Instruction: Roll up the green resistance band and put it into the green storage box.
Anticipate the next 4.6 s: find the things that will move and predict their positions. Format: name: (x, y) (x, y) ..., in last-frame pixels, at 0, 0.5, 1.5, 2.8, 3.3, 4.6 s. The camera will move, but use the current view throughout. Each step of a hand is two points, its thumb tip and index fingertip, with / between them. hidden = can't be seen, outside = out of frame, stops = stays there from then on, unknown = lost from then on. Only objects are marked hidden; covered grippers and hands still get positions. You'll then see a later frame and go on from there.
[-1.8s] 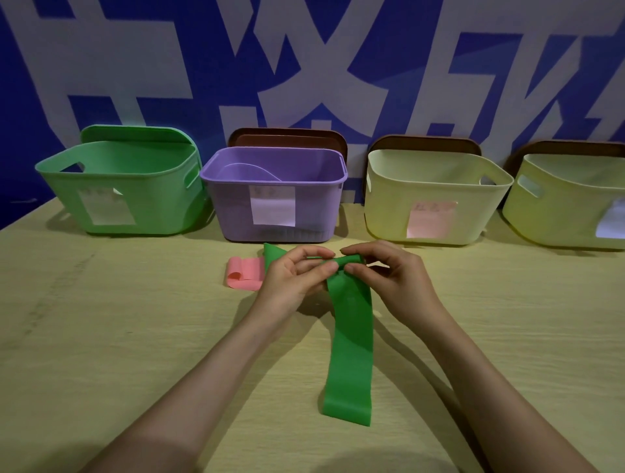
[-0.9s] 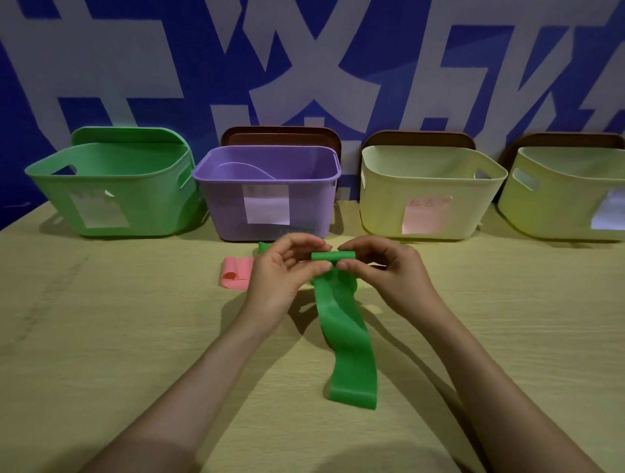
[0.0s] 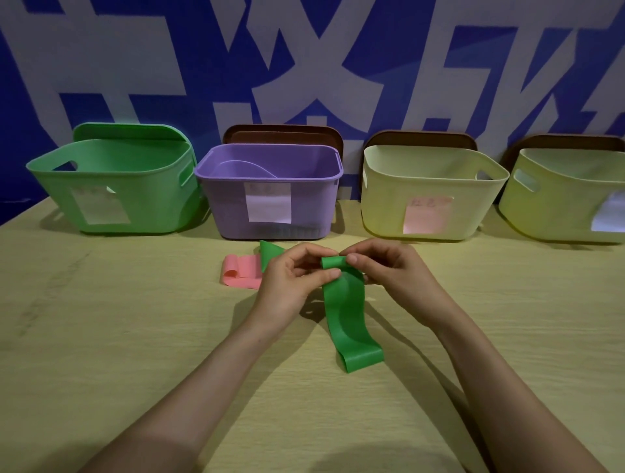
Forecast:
green resistance band: (345, 310) (345, 307) (343, 291) (337, 278) (345, 270) (327, 263)
left hand: (339, 273)/(335, 254) (343, 267)/(345, 259) (337, 262)/(344, 260) (332, 269)/(336, 255) (337, 271)/(346, 260) (336, 280)/(321, 259)
right hand: (349, 256)/(341, 256) (344, 268)/(344, 254) (344, 274)/(341, 246) (341, 270)/(342, 242) (344, 271)/(339, 249) (328, 279)/(330, 250)

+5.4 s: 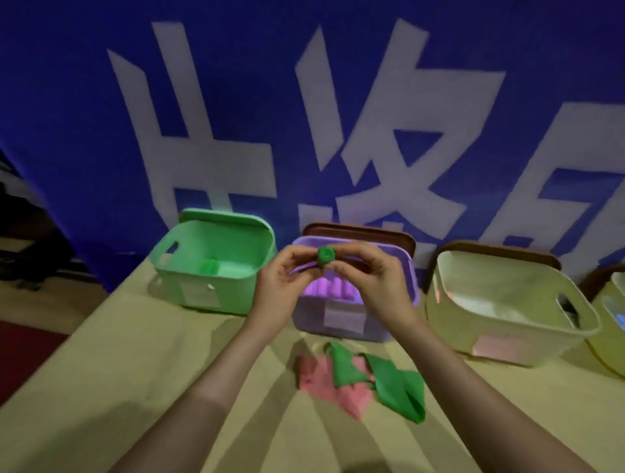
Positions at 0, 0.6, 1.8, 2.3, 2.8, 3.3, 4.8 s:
green resistance band: (325, 256) (214, 257) (227, 270) (227, 270) hidden hidden hidden
green resistance band: (383, 378) (383, 378) (383, 378) (383, 378) (398, 386) (424, 445) (446, 417)
pink resistance band: (332, 383) (332, 383) (332, 383) (332, 383) (318, 370) (382, 468) (415, 470)
left hand: (318, 275)/(317, 259) (187, 243)/(198, 246) (216, 218)/(223, 215) (399, 316)/(402, 306) (379, 382)/(355, 346) (391, 380)/(394, 377) (378, 374)/(391, 385)
right hand: (329, 267)/(328, 250) (214, 252)/(216, 251) (224, 229)/(225, 229) (436, 295)/(435, 291) (411, 383)/(407, 387) (438, 369)/(449, 356) (445, 375)/(420, 387)

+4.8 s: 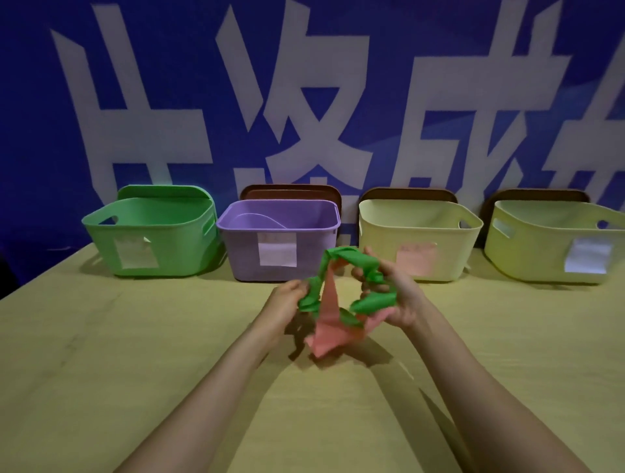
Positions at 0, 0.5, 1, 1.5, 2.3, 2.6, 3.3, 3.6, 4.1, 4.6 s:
green resistance band: (353, 273) (329, 277) (345, 248) (343, 300) (340, 308) (351, 283) (358, 254) (375, 218) (390, 268) (371, 374)
pink resistance band: (334, 327) (321, 347) (320, 387) stops
left hand: (308, 283)/(319, 288) (317, 223)/(330, 227) (331, 231)/(336, 214) (299, 258)/(309, 258) (328, 227)/(338, 244) (337, 213)/(340, 209) (366, 240)/(374, 237) (370, 298)/(369, 284) (387, 286)/(396, 285) (349, 297)/(335, 287)
right hand: (354, 251)/(336, 265) (356, 260)/(343, 276) (342, 294)/(345, 304) (368, 274)/(362, 269) (363, 225)/(352, 214) (354, 217)/(346, 207) (366, 163)/(359, 161) (396, 130)/(388, 130) (396, 166)/(387, 166) (364, 291)/(360, 293)

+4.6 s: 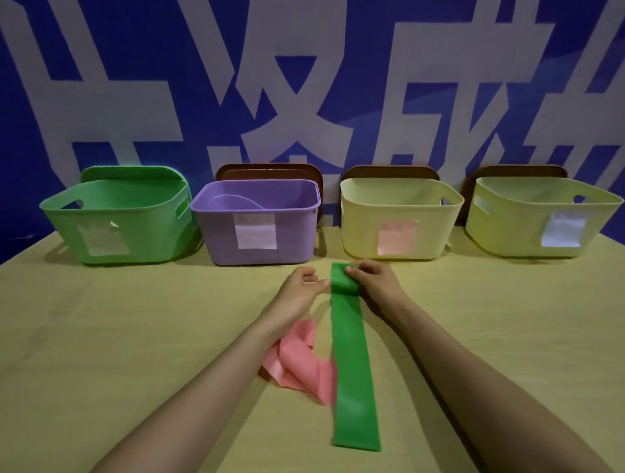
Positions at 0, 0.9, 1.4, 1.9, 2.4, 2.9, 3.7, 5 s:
left hand: (330, 277)/(316, 268) (326, 265)/(330, 260) (325, 259)/(333, 263) (321, 263)/(327, 264) (321, 267)/(327, 265) (320, 268)/(322, 266) (325, 272)/(326, 271) (324, 276)/(325, 270)
right hand: (345, 271)/(341, 273) (338, 259)/(331, 253) (335, 263)/(324, 259) (331, 261)/(327, 260) (333, 268)/(328, 262) (328, 271)/(324, 261) (328, 276)/(327, 267) (330, 271)/(325, 271)

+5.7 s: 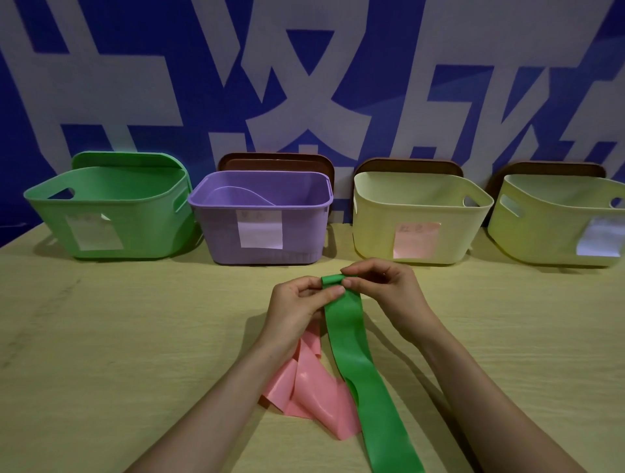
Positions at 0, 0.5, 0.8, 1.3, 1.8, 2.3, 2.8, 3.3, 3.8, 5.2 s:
green resistance band: (357, 371) (357, 372) (356, 372) (355, 368) (351, 364) (350, 356) (348, 354) (352, 348) (350, 346) (353, 341)
left hand: (342, 289)/(340, 282) (332, 280)/(338, 279) (337, 280)/(340, 275) (345, 291)/(341, 284) (336, 276)/(343, 274) (351, 289)/(351, 282) (351, 294)/(347, 280) (334, 268)/(347, 273) (343, 289)/(339, 285) (341, 289)/(342, 277)
right hand: (344, 284)/(343, 273) (340, 278)/(335, 281) (342, 276)/(338, 276) (343, 279)/(340, 268) (343, 277)/(339, 264) (348, 271)/(343, 265) (343, 283)/(343, 270) (345, 274)/(340, 264) (344, 274)/(338, 264) (347, 284)/(341, 277)

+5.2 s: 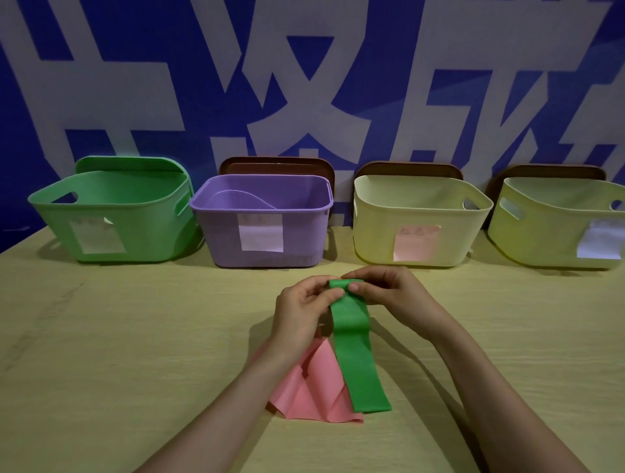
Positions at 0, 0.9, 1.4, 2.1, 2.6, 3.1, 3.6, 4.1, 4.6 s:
green resistance band: (353, 343) (349, 332) (347, 320) (344, 309) (346, 302) (343, 301) (344, 297) stops
right hand: (347, 287)/(341, 279) (347, 290)/(341, 269) (351, 279)/(347, 267) (348, 277)/(343, 271) (347, 285)/(346, 271) (347, 280)/(340, 275) (349, 286)/(346, 269) (351, 284)/(340, 268) (350, 289)/(344, 275)

